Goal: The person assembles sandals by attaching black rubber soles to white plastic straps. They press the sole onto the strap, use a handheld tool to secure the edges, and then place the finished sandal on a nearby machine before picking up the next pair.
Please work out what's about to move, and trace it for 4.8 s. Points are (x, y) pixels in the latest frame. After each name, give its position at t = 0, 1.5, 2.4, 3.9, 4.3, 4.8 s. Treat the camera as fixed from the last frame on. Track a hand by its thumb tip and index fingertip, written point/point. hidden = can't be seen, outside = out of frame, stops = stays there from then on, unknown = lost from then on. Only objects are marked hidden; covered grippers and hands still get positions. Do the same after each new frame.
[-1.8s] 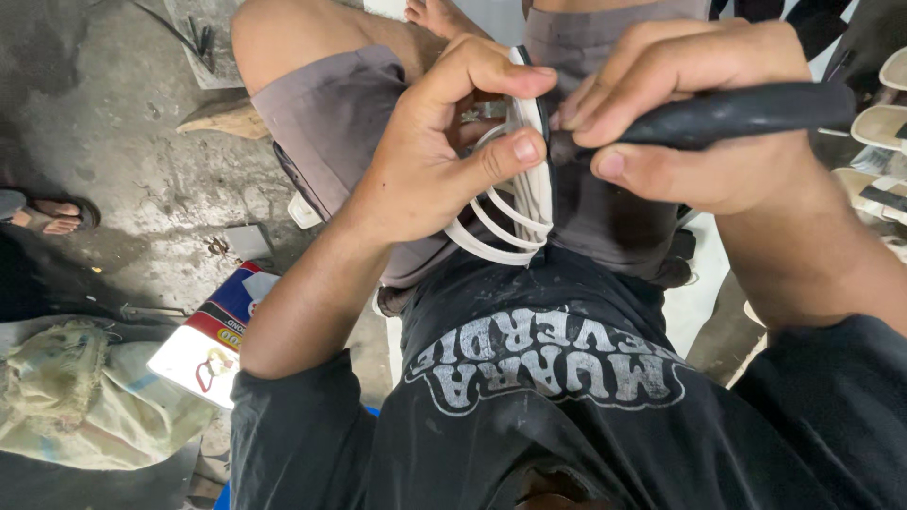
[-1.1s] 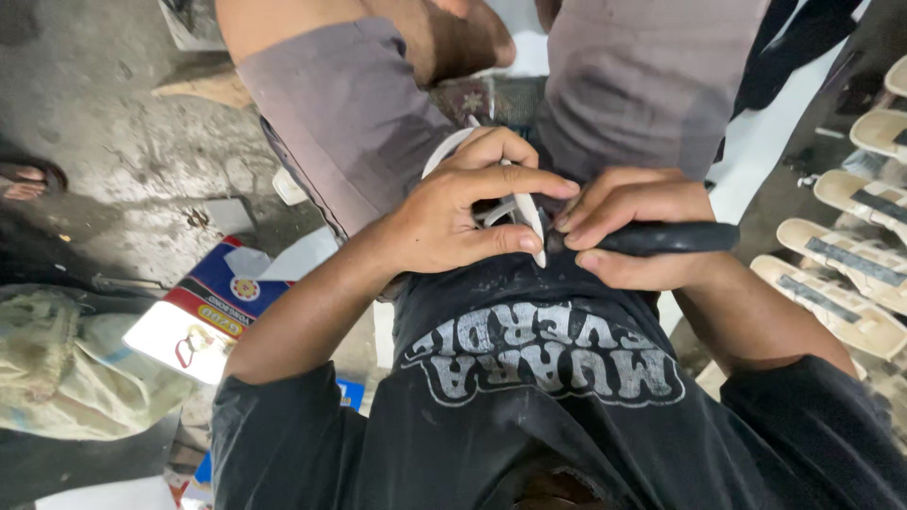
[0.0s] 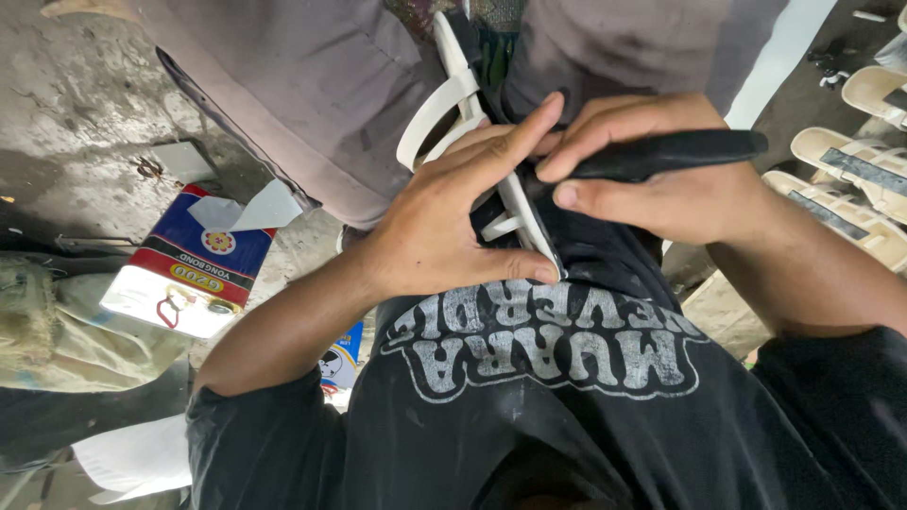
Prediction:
white strappy sandal with black sole: (479, 149) (513, 106) (550, 118) (564, 127) (572, 129) (559, 113)
black-handled hammer: (645, 156) (632, 227) (690, 233) (682, 237) (704, 217) (698, 186)
left hand: (549, 291)/(541, 103) (547, 191)/(527, 89) (541, 203)/outside (535, 237)/(614, 14) (553, 222)/(620, 10) (525, 134)/outside
right hand: (578, 211)/(564, 188) (559, 242)/(591, 173) (610, 245)/(612, 219) (599, 261)/(603, 242) (616, 237)/(622, 217) (616, 207)/(618, 182)

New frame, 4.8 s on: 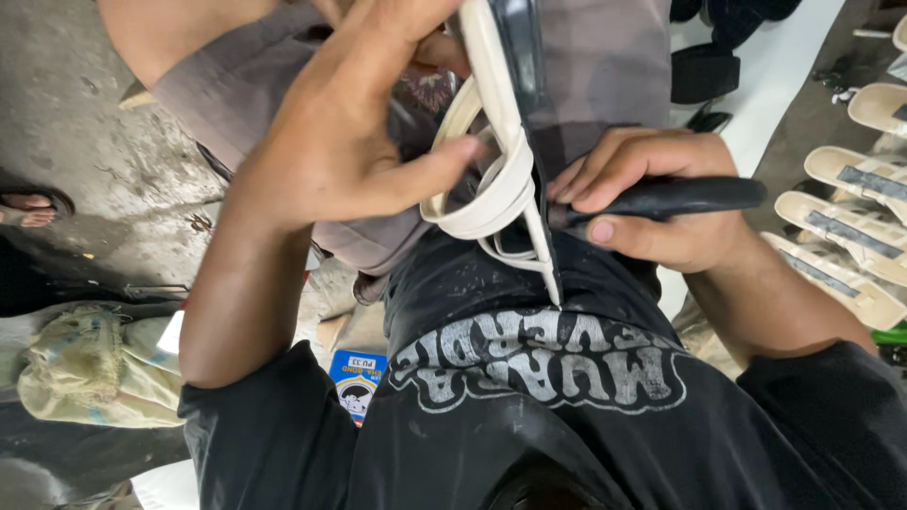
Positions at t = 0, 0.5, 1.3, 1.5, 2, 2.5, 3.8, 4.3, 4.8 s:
white strappy sandal with black sole: (506, 153) (516, 147) (504, 153) (502, 147) (509, 145) (510, 155) (658, 50) (552, 37) (460, 81)
black-handled hammer: (659, 198) (655, 174) (656, 141) (667, 152) (666, 177) (679, 134) (646, 234) stops
left hand: (486, 171)/outside (516, 180)/(502, 13) (519, 181)/(498, 21) (507, 171)/(485, 12) (514, 159)/(504, 12) (509, 146)/(506, 22) (557, 134)/(607, 7) (438, 119)/(413, 11) (397, 86)/(398, 31)
right hand: (584, 225)/(582, 203) (573, 209)/(573, 190) (564, 207)/(551, 184) (555, 207)/(550, 182) (558, 189)/(564, 164) (569, 165)/(575, 137) (704, 197)/(703, 90) (699, 96)/(720, 17) (565, 167)/(549, 138)

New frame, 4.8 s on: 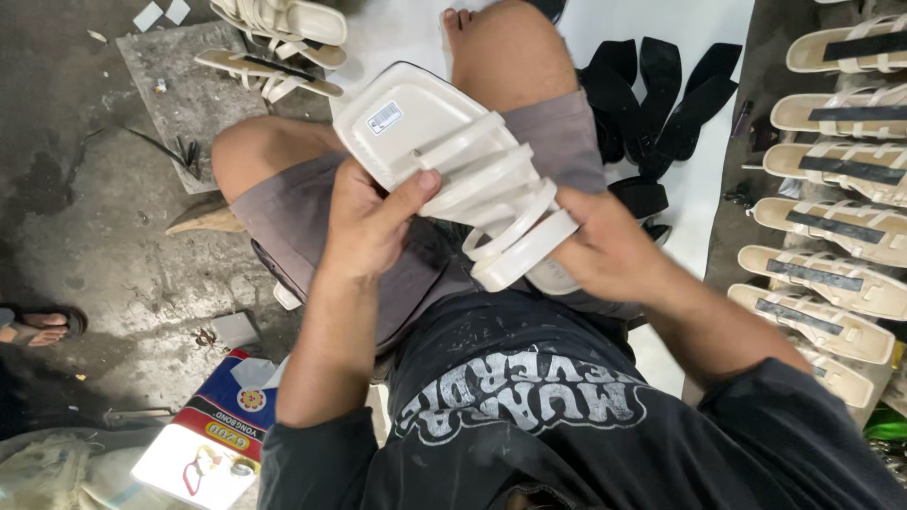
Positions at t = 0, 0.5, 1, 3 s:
white strappy sandal with black sole: (465, 173) (471, 183) (469, 211) hidden
left hand: (424, 173)/(425, 142) (436, 169)/(437, 133) (443, 144)/(457, 105) outside
right hand: (540, 231)/(527, 213) (518, 251)/(493, 250) (514, 269)/(506, 261) unknown

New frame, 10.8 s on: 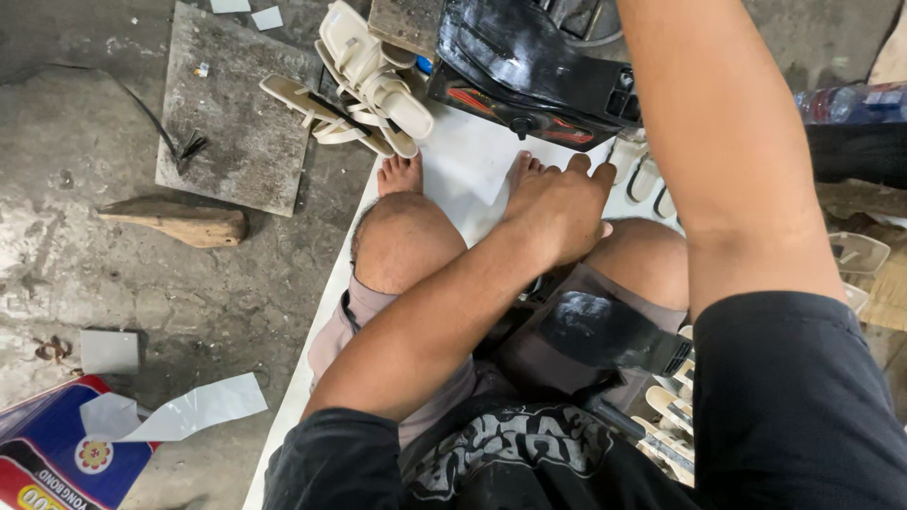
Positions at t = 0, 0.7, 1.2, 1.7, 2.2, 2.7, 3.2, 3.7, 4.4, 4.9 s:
black rubber sole: (612, 334) (612, 334) (612, 334) (587, 342) (730, 395) (565, 439) (575, 456) (562, 450) (590, 373) (585, 405)
white sandal upper with tan underside: hidden (672, 186) (509, 378) (523, 400) (548, 402) (568, 481) (549, 458) (553, 465) (593, 345) (575, 381)
left hand: (605, 231)/(600, 179) (625, 198)/(602, 88) (530, 343)/(527, 311) (510, 339)/(516, 304) (528, 367)/(542, 325) (544, 485)/(585, 376) (575, 496)/(601, 386) (593, 444)/(592, 391) (500, 400)/(479, 333) (552, 449)/(522, 387)

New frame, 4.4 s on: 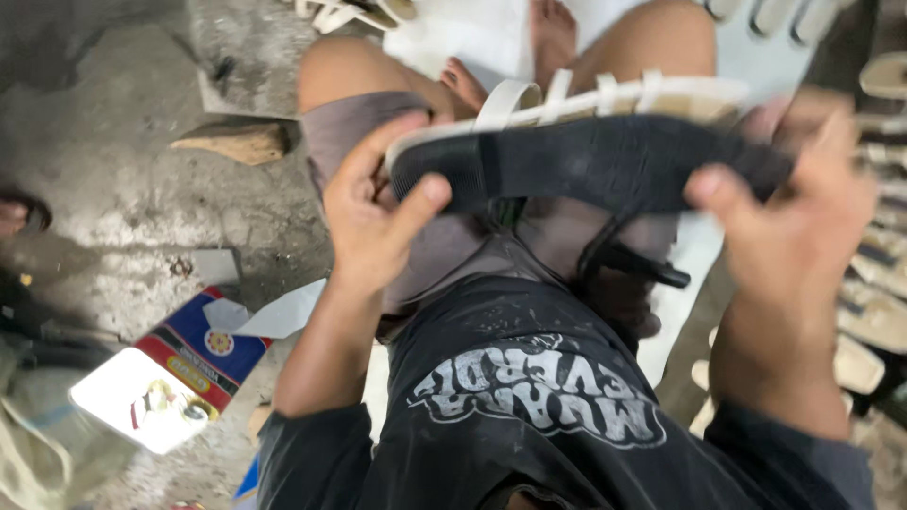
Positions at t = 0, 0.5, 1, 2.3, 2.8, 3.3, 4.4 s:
black rubber sole: (588, 167) (601, 214) (601, 201) (623, 259) (604, 240) (585, 244) (529, 164)
white sandal upper with tan underside: (567, 108) (569, 181) (575, 167) (593, 226) (563, 197) (549, 202) (514, 202)
left hand: (448, 189)/(426, 123) (552, 269)/(513, 204) (549, 258)/(524, 232) (575, 263)/(595, 229) (539, 239)/(540, 208) (529, 232)/(526, 209) (400, 134)/(387, 108)
right hand: (680, 192)/(710, 173) (644, 197)/(657, 168) (632, 186)/(656, 162) (622, 273)/(624, 239) (636, 195)/(639, 174) (611, 211)/(635, 182) (603, 204)/(612, 161)

